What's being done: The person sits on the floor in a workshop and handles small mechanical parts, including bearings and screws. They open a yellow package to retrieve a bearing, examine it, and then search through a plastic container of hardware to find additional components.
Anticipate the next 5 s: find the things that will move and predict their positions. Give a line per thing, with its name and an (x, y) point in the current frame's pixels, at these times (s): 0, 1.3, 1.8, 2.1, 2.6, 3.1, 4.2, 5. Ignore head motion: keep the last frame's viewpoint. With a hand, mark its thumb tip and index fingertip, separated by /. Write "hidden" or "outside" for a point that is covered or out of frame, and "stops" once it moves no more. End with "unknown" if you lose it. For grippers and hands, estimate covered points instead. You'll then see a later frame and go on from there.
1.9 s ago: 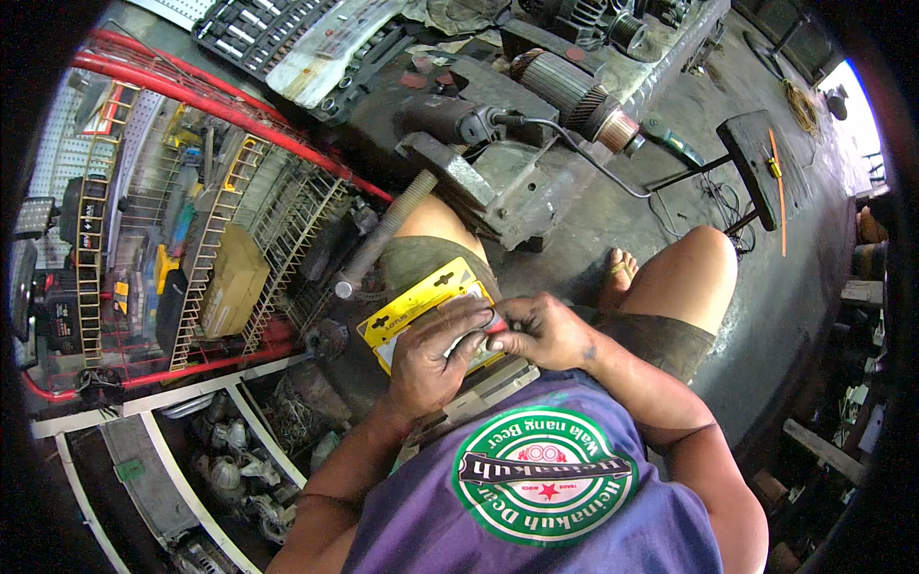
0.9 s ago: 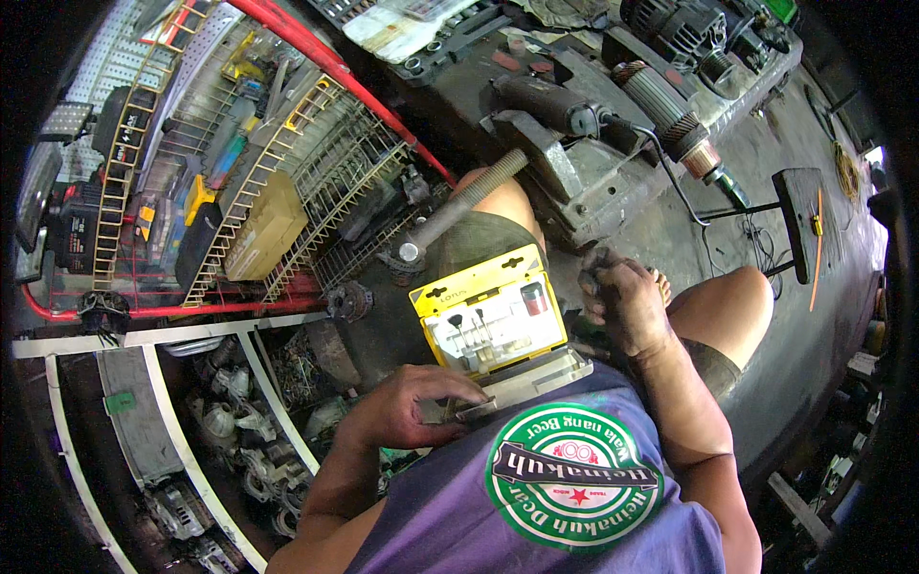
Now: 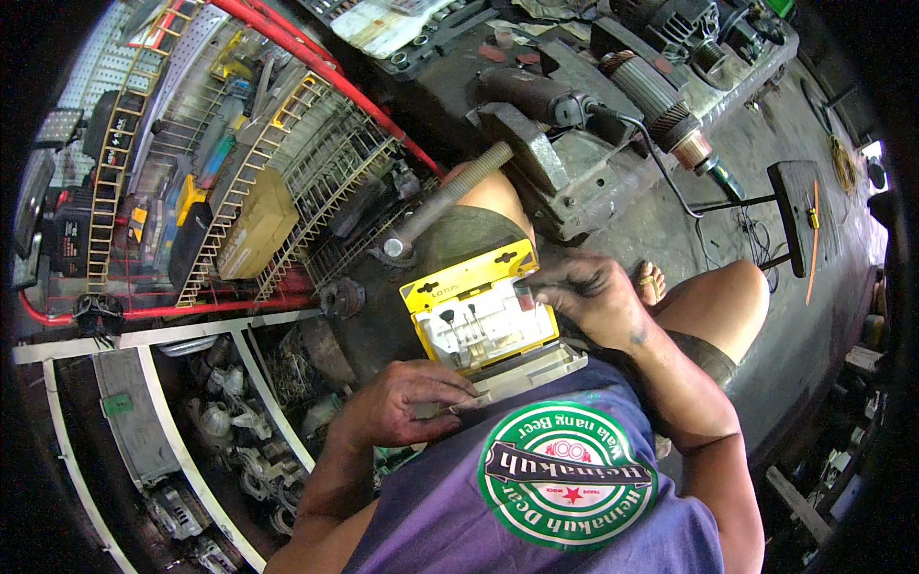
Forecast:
yellow rotary tool accessory case: (481, 319) (484, 314) (483, 318) (269, 256) (165, 230) (175, 162) (170, 147) (187, 126)
left hand: (455, 424)/(474, 402) (430, 343)/(410, 298) (451, 342)/(437, 312) (265, 316)/(243, 285) (179, 256)/(164, 263) (177, 189)/(158, 195) (152, 180)/(154, 157) (181, 150)/(162, 152)
right hand: (537, 296)/(533, 282) (553, 273)/(552, 292) (533, 324)/(532, 293) (564, 288)/(545, 276) (587, 261)/(579, 260) (592, 257)/(582, 257) (579, 259)/(574, 253) (596, 261)/(592, 257)

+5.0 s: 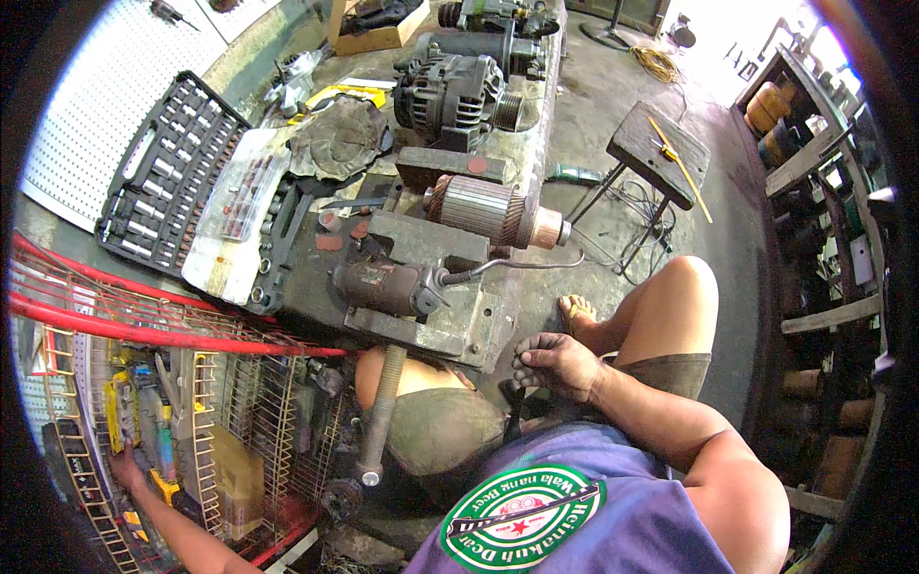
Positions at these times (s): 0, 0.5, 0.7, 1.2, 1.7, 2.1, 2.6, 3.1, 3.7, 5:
left hand: (124, 435)/(108, 441) (155, 471)/(130, 472) (161, 473)/(135, 472) (235, 444)/(224, 437) (302, 236)/(291, 223) (297, 248)/(292, 239) (284, 250)/(279, 239) (422, 346)/(411, 338) (549, 381)/(543, 366) (547, 381)/(539, 366)
right hand: (523, 353)/(517, 352) (542, 350)/(540, 353) (541, 346)/(539, 349) (543, 357)/(540, 353) (538, 373)/(533, 369) (559, 385)/(551, 382) (604, 347)/(598, 339) (598, 354)/(602, 346) (566, 380)/(568, 372) (568, 379)/(574, 374)

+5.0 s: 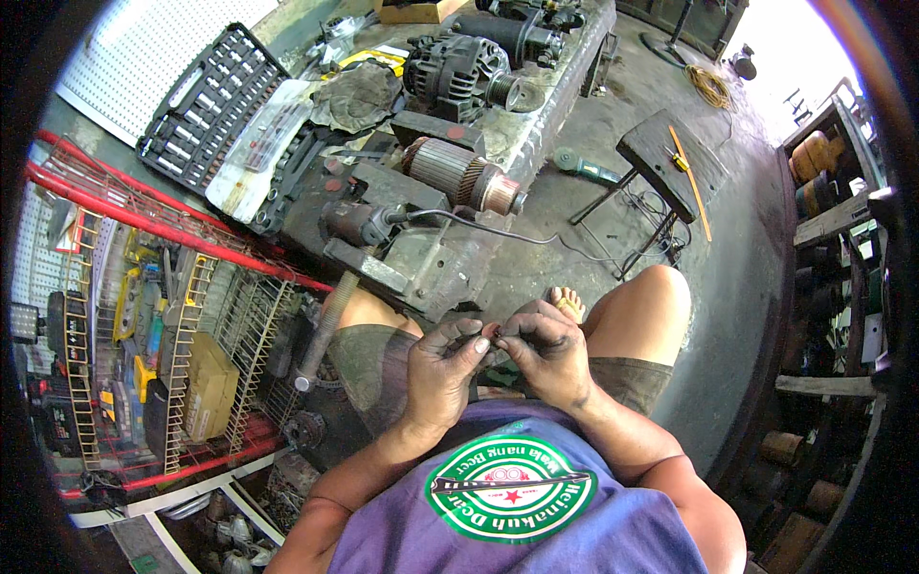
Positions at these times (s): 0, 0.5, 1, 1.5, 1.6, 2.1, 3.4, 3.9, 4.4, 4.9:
small red cutting disc: (490, 331) (490, 333) (493, 339) hidden hidden hidden hidden (490, 336) (540, 335) (545, 337)
thin metal mandrel with screw: (481, 336) (483, 337) (489, 345) (487, 348) (485, 349) hidden hidden hidden (537, 334) (538, 337)
small silver screwdriver bit: hidden hidden hidden hidden hidden hidden hidden (523, 338) (561, 340) (571, 346)
left hand: (481, 341)/(477, 325) (481, 343)/(477, 332) (487, 354)/(482, 340) (479, 354)/(479, 340) (476, 356)/(476, 342) (452, 361)/(453, 355) (473, 352)/(472, 338) (484, 333)/(475, 318) (531, 332)/(522, 318) (539, 336)/(530, 323)
right hand: (501, 344)/(507, 341) (502, 349)/(506, 338) (501, 350)/(505, 341) (490, 354)/(497, 342) (491, 357)/(497, 342) (435, 304)/(426, 265) (260, 81)/(277, 78) (521, 348)/(523, 325) (558, 350)/(565, 331) (566, 357)/(578, 339)

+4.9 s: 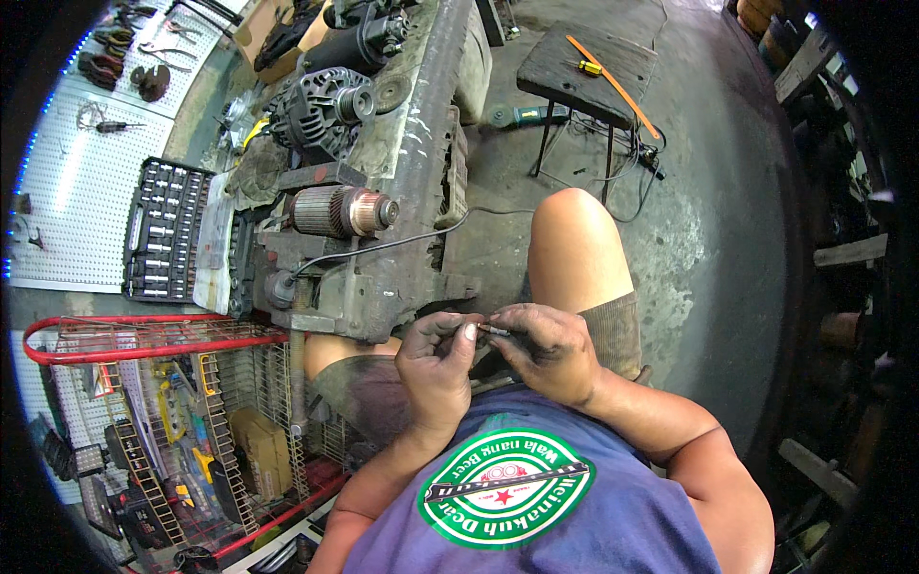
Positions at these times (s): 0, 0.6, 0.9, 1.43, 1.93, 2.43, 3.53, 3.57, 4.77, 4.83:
left hand: (467, 328)/(456, 318) (472, 337)/(459, 323) (474, 339)/(459, 324) (478, 340)/(463, 324) (480, 343)/(464, 326) (481, 343)/(467, 326) (481, 345)/(473, 334) (481, 345)/(473, 334) (476, 337)/(464, 325) (476, 335)/(467, 322)
right hand: (495, 342)/(499, 322) (495, 347)/(499, 328) (496, 344)/(500, 328) (497, 346)/(502, 330) (499, 346)/(504, 330) (498, 348)/(503, 332) (494, 351)/(507, 345) (494, 350)/(510, 347) (488, 339)/(493, 330) (488, 340)/(492, 331)

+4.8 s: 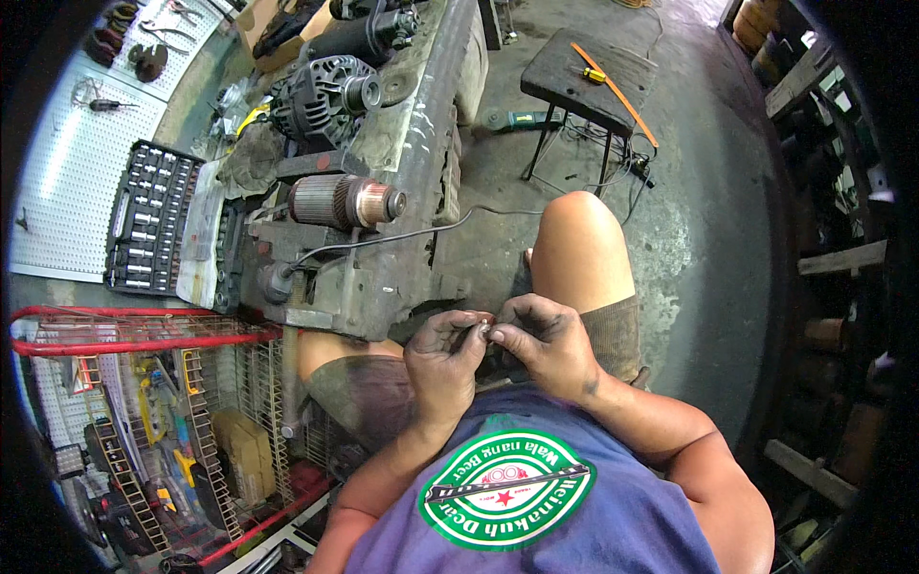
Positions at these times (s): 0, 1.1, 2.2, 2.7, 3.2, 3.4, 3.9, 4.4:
small red cutting disc: (485, 324) (491, 321) (495, 316) (505, 321) (503, 323) (502, 323) (500, 324) hidden
left hand: (479, 328)/(471, 315) (490, 331)/(478, 313) (491, 334)/(479, 314) (492, 325)/(490, 312) (495, 329)/(494, 316) (500, 334)/(500, 320) (496, 334)/(491, 320) (475, 315)/(475, 316)
right hand: (494, 333)/(497, 324) (519, 333)/(514, 314) (506, 344)/(514, 331) (525, 338)/(526, 324) (517, 335)/(510, 319) (520, 337)/(513, 321) (520, 323)/(513, 314) (491, 301)/(495, 306)

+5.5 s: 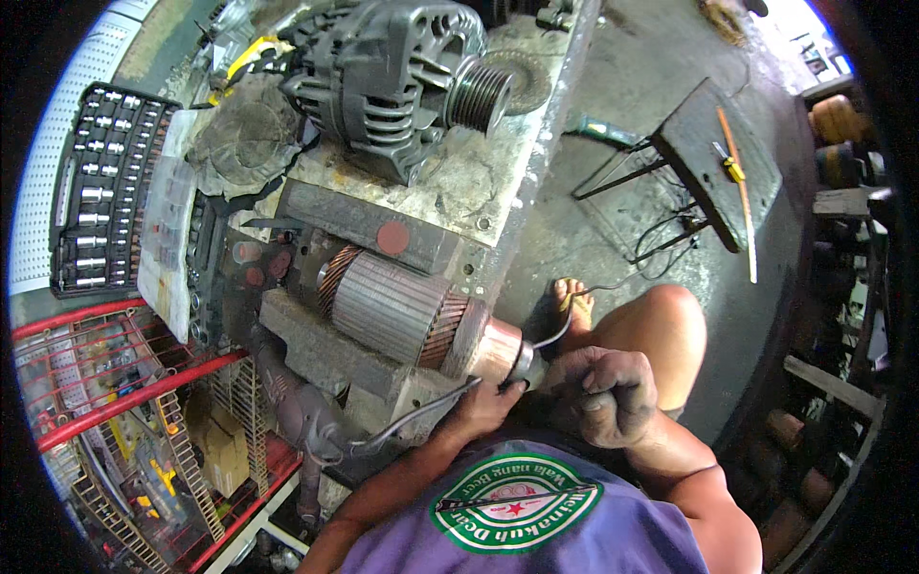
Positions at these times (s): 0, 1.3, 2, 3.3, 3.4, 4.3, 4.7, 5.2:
left hand: (518, 386)/(513, 370) (514, 394)/(512, 384) (496, 413)/(491, 401) (605, 462)/(614, 445) (607, 462)/(615, 448) (614, 457)/(625, 445) (620, 458)/(630, 448) (618, 463)/(630, 451)
right hand: (584, 404)/(583, 389) (539, 408)/(533, 404) (526, 420)/(526, 417) (616, 458)/(620, 454) (618, 458)/(622, 454) (627, 452)/(626, 449) (630, 456)/(629, 448) (627, 456)/(621, 450)

